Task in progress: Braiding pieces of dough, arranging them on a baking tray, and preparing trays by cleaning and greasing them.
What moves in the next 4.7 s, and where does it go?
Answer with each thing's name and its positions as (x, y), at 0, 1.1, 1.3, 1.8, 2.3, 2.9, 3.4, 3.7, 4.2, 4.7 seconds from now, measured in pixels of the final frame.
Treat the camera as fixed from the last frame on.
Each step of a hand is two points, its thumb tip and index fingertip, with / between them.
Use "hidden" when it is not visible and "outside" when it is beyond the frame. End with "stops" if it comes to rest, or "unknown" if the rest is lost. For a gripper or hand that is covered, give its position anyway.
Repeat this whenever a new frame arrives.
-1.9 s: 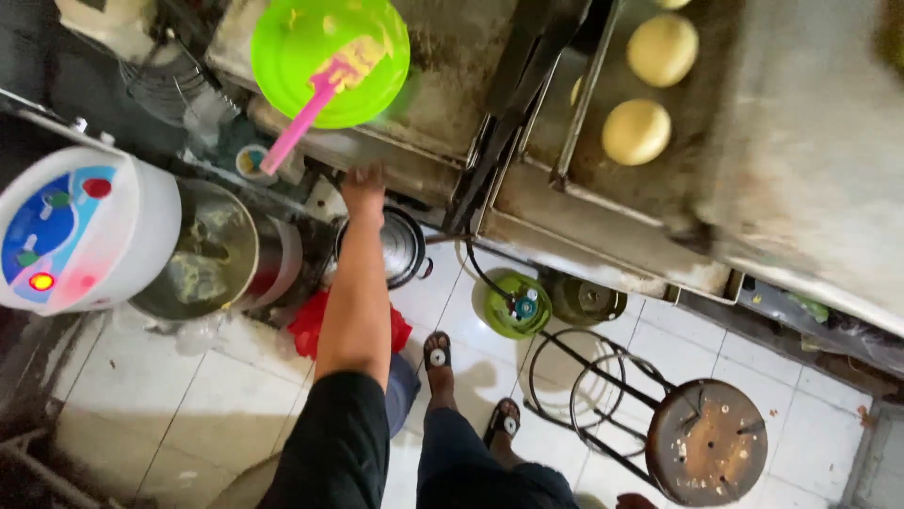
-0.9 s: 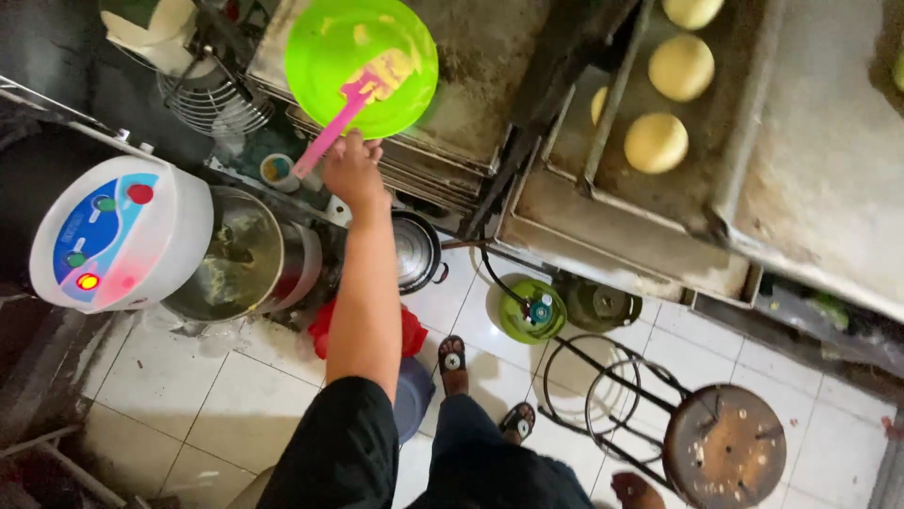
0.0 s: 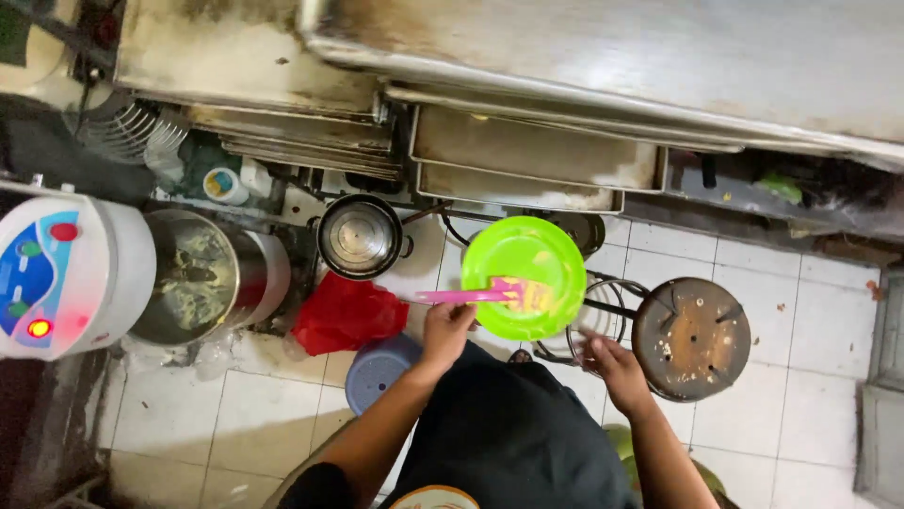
green plastic plate: (524, 279) (554, 313) (536, 305) (527, 304) (540, 339) (555, 327) (556, 308) (526, 296) (346, 297) outside
pink spatula: (487, 296) (519, 322) (503, 320) (494, 328) (511, 369) (521, 350) (518, 321) (489, 313) (327, 390) (151, 100)
dark-stained metal baking tray: (240, 49) (250, 38) (220, 50) (208, 245) (175, 493) (110, 295) outside outside stops
worn metal baking tray: hidden hidden hidden hidden hidden hidden (294, 114) (274, 96) (215, 157) (240, 250)
left hand: (476, 309)/(476, 317) (305, 107)/(285, 123) (253, 113)/(256, 138) (218, 405)/(221, 407) outside (134, 504)/(117, 451) (154, 78)/(134, 48) (297, 129)/(289, 110) (237, 235)/(245, 235) (243, 383)/(221, 361)
right hand: (594, 344)/(581, 340) (588, 355)/(581, 367) (577, 345)/(570, 355) (575, 334)/(567, 334) (590, 357)/(581, 357) (602, 349)/(596, 352) (597, 342)/(592, 340) (568, 326)/(563, 322) (442, 307)/(436, 317) (260, 44)/(267, 61)

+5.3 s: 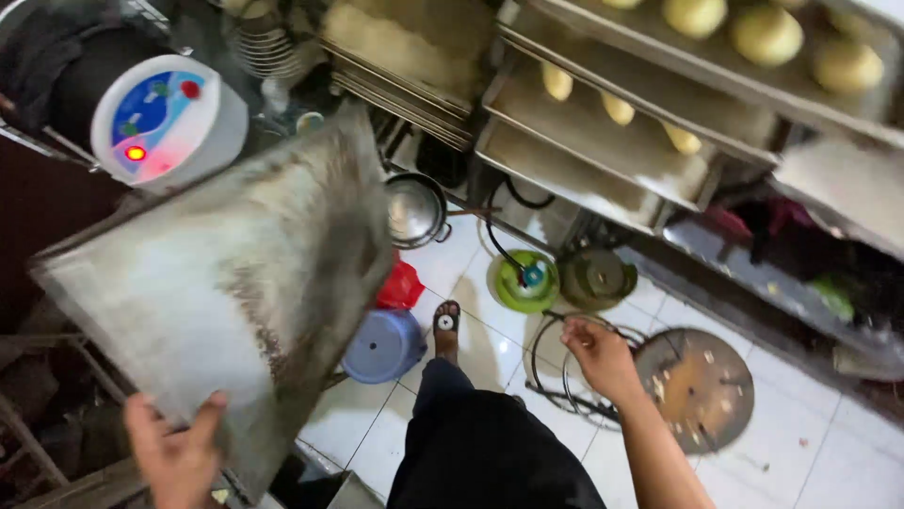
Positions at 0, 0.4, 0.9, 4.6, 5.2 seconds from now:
worn metal baking tray: (233, 290) (540, 404) outside outside outside
left hand: (226, 395)/(182, 382) (453, 492)/(442, 490) outside outside outside
right hand: (567, 337)/(566, 330) (663, 482)/(682, 496) outside outside outside

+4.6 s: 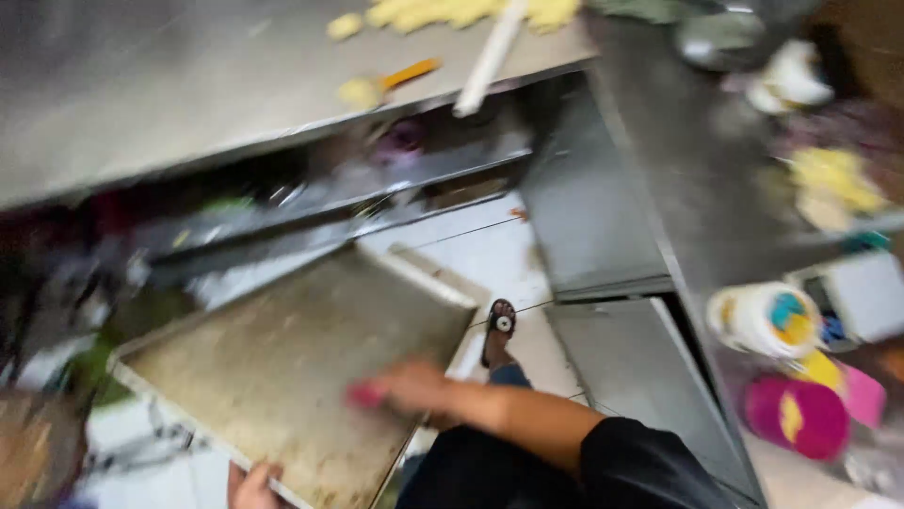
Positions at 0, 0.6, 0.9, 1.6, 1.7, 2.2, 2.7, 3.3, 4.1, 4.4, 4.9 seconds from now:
worn metal baking tray: (297, 368) (216, 473) (210, 505) outside outside outside outside outside outside outside outside
pink dough scraper: (367, 393) (277, 401) (246, 417) (123, 501) outside (193, 414) (282, 332) outside (293, 475) (348, 359) (294, 447)
left hand: (269, 469)/(246, 448) outside outside outside outside outside outside outside outside outside outside
right hand: (385, 399)/(376, 397) (307, 418)/(304, 404) (269, 433)/(267, 422) (166, 500)/(142, 483) outside (201, 415)/(181, 396) (275, 340)/(279, 328) outside (302, 475)/(315, 454) (346, 366)/(355, 353) (293, 446)/(291, 421)

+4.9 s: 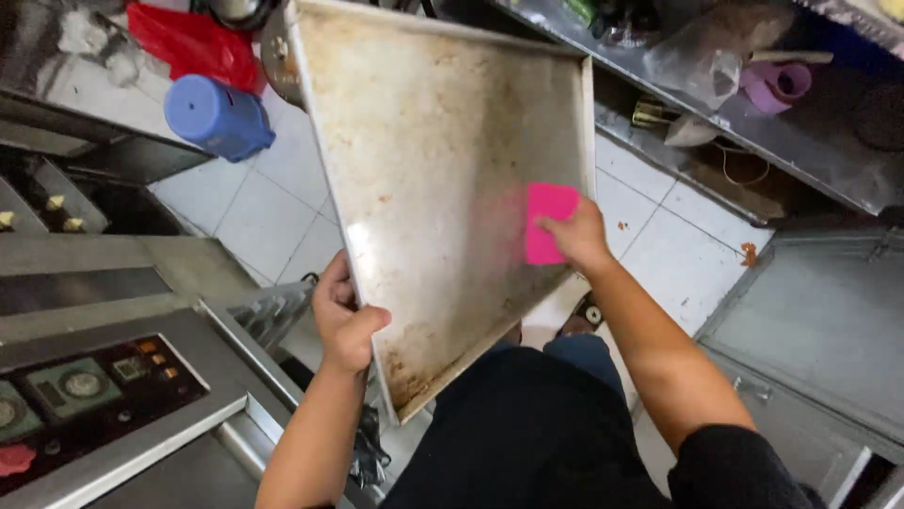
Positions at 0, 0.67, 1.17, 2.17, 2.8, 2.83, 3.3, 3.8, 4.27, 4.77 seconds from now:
worn metal baking tray: (445, 184) (454, 206) (457, 214) (405, 176) (413, 248) (412, 251) (457, 280) (578, 255) (557, 260) (533, 256)
pink dough scraper: (551, 223) (449, 209) (580, 230) (728, 241) (886, 414) outside outside stops
left hand: (387, 322)/(373, 256) (385, 347)/(371, 284) (355, 395)/(337, 324) (304, 403)/(284, 331) (384, 236)/(376, 243) (383, 241)/(376, 246) (424, 303)/(419, 285) (540, 256)/(546, 242) (490, 287)/(484, 285) unknown
right hand: (535, 223)/(548, 205) (471, 204)/(457, 170) (607, 245)/(598, 243) (694, 268)/(711, 245) (870, 423)/outside (894, 437)/outside (842, 382)/(866, 373) (768, 453)/(767, 446) (875, 162)/(876, 157) outside

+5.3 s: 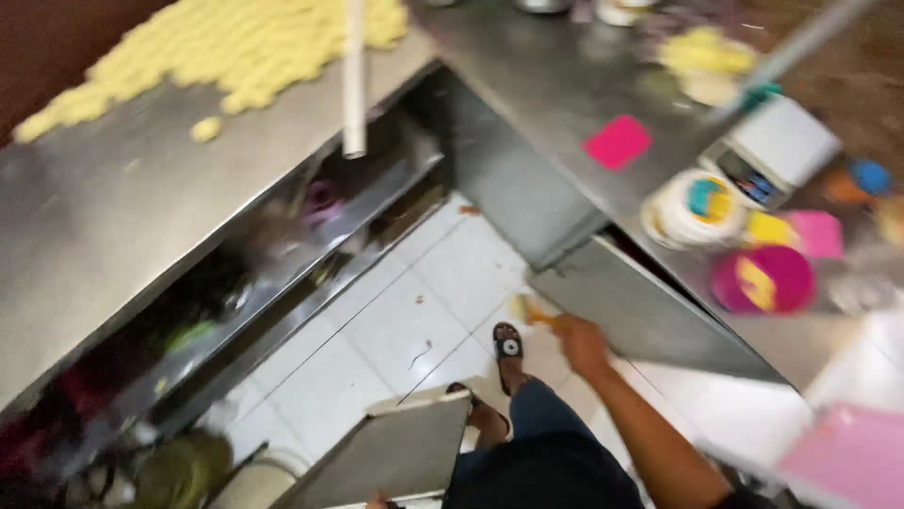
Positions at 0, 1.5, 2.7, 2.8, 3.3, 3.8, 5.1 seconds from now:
worn metal baking tray: (388, 455) hidden (410, 340) (393, 360) (358, 346) (392, 348) (359, 317)
orange-handled pastry brush: (540, 317) (778, 254) (527, 426) (561, 269) (381, 417) (482, 123) (761, 291)
right hand: (557, 322)/(552, 313) (779, 256)/(788, 253) (544, 430)/(541, 423) (558, 296)/(543, 295) (404, 408)/(400, 403) (440, 146)/(454, 133) (760, 283)/(762, 288)

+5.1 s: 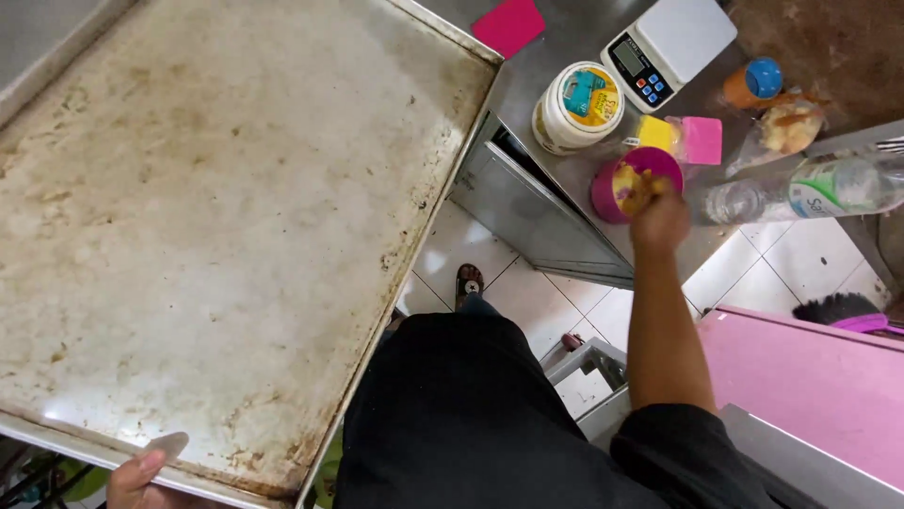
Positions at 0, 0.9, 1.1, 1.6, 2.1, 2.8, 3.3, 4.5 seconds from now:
worn metal baking tray: (212, 233) (20, 238) (51, 218) (157, 239) (153, 272) (243, 207) (277, 237) outside
orange-handled pastry brush: (643, 188) (511, 68) (462, 123) (383, 104) outside (138, 211) (425, 204) hidden
left hand: (153, 454)/(179, 441) outside outside outside/(148, 491) outside/(161, 467) (243, 396)/(188, 329) (255, 391)/(236, 353) outside
right hand: (644, 181)/(648, 186) (498, 83)/(492, 75) (483, 135)/(471, 118) (386, 97)/(396, 109) outside (138, 222)/(128, 211) (429, 220)/(430, 215) (401, 47)/(411, 34)

